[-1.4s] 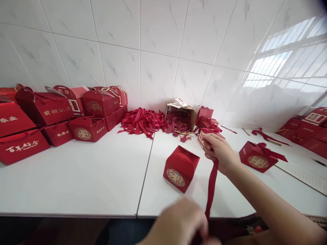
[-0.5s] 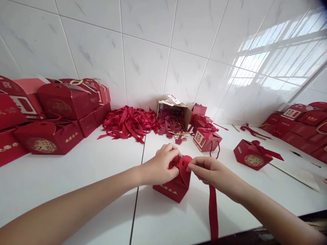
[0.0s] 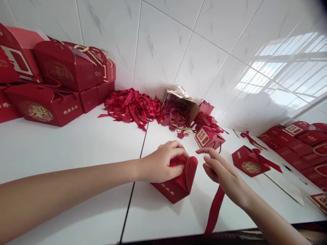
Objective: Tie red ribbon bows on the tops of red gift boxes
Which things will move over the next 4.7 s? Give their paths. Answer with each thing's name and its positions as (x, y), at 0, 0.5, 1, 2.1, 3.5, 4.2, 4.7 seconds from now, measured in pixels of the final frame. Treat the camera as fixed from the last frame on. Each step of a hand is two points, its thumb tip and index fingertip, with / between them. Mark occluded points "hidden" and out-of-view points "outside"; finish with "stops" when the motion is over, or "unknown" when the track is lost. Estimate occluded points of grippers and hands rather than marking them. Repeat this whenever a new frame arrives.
red gift box with gold emblem: (176, 180) (181, 197) (181, 200) (190, 195) (190, 218) (194, 212) (190, 187)
red satin ribbon: (217, 203) (218, 224) (217, 228) (217, 183) (207, 200) (202, 190) (202, 182)
left hand: (184, 168)/(192, 165) (192, 182)/(200, 179) (196, 179)/(198, 181) (186, 192)/(198, 176) (183, 158)/(183, 166) (176, 142)/(170, 148) (182, 151)/(173, 153)
right hand: (206, 154)/(196, 152) (200, 170)/(193, 158) (191, 172)/(189, 157) (258, 154)/(234, 166) (189, 169)/(188, 178) (194, 169)/(211, 186) (194, 161)/(203, 163)

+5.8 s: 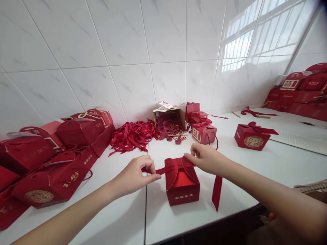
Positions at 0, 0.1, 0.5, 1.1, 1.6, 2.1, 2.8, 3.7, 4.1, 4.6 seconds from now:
red gift box with gold emblem: (182, 182) (184, 192) (184, 192) (184, 192) (184, 192) (184, 192) (184, 192) (184, 192) (183, 193) (190, 211)
red satin ribbon: (180, 166) (180, 166) (183, 165) (185, 157) (179, 162) (192, 177) (183, 179) (174, 170) stops
left hand: (161, 174)/(153, 178) (159, 174)/(153, 177) (164, 206)/(168, 185) (136, 145)/(141, 140) (152, 119)/(153, 115) (154, 111)/(166, 107) (160, 130)/(162, 118) (121, 180)/(132, 175) (171, 176)/(161, 173) (162, 182)/(154, 186)
right hand: (185, 154)/(194, 159) (191, 151)/(196, 156) (217, 198)/(220, 197) (190, 127)/(184, 125) (191, 119)/(186, 123) (192, 105)/(187, 115) (183, 136)/(170, 138) (229, 161)/(229, 162) (182, 174)/(178, 159) (190, 165)/(204, 165)

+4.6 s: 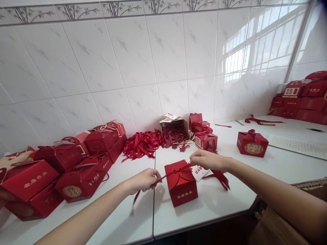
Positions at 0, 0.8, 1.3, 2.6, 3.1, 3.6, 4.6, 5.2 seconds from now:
red gift box with gold emblem: (181, 183) (181, 183) (181, 183) (181, 183) (181, 183) (184, 193) (225, 124) (217, 125)
red satin ribbon: (176, 171) (181, 164) (183, 169) (181, 180) (181, 181) (179, 181) (231, 117) (227, 123)
bunch of dark red and gold strips: (221, 158) (221, 158) (221, 158) (221, 158) (221, 158) (221, 158) (221, 158) (215, 163)
left hand: (167, 179)/(161, 183) (175, 167)/(181, 160) (176, 175)/(186, 172) (176, 183)/(176, 183) (176, 181)/(170, 189) (169, 180)/(164, 189) (171, 178)/(172, 169) (171, 189)/(175, 175)
right hand: (189, 165)/(201, 165) (180, 165)/(184, 170) (188, 177)/(194, 174) (191, 175)/(193, 175) (192, 173)/(195, 173) (197, 178)/(192, 170) (212, 140)/(213, 127) (208, 169)/(206, 154)

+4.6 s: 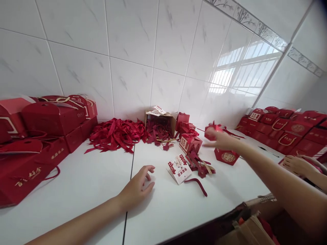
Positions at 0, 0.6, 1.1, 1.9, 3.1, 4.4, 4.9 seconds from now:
red gift box with gold emblem: (213, 132) (205, 131) stops
bunch of dark red and gold strips: (199, 164) (195, 168) (183, 166) (165, 136) (146, 141) stops
small red box with square label: (190, 144) (190, 144) (190, 144) (190, 144) (205, 141) (201, 144) (201, 144)
left hand: (152, 183)/(155, 171) (151, 195)/(158, 179) (151, 196)/(158, 178) (148, 188)/(154, 176) stops
right hand: (202, 147)/(204, 133) (189, 174)/(188, 157) (186, 165)/(182, 164) (172, 140)/(178, 131) (192, 156)/(192, 153) (217, 142)/(220, 143) (216, 120)/(218, 122)

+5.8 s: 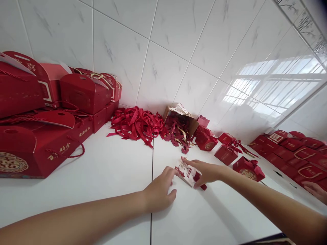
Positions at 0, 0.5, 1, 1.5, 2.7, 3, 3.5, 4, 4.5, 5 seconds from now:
white card with red print: (188, 174) (184, 175) (163, 163) (163, 161) (184, 159) (188, 149) (190, 144) stops
red and gold handle strips: (201, 184) (203, 183) (199, 187) (205, 200) hidden hidden hidden hidden hidden hidden
red gift box with cord handle: (36, 146) (36, 146) (36, 146) (36, 146) (36, 146) (36, 146) (36, 146) (45, 135) (122, 179) (182, 214)
left hand: (175, 192)/(180, 179) (177, 198)/(184, 178) (170, 178)/(166, 166) (170, 179)/(167, 166) (162, 165)/(163, 161) (164, 176)/(165, 165) (165, 179)/(165, 167) (88, 142)/(70, 126) (137, 195)/(125, 159) (193, 199)/(185, 186)
right hand: (197, 187)/(184, 158) (202, 186)/(186, 171) (201, 192)/(191, 176) (202, 204)/(200, 198) (193, 161)/(192, 165) (200, 148)/(201, 150) (197, 175)/(193, 165) (209, 222)/(193, 203) (211, 215)/(194, 190) (213, 207)/(217, 224)

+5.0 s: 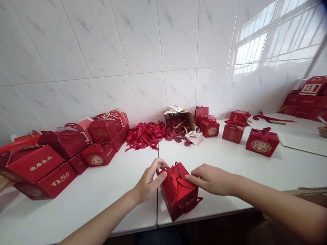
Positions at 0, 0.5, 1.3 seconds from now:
left hand: (167, 173)/(168, 168) (155, 149)/(157, 153) (156, 153)/(159, 155)
right hand: (186, 176)/(199, 190) (183, 177)/(199, 199) (191, 155)/(193, 162)

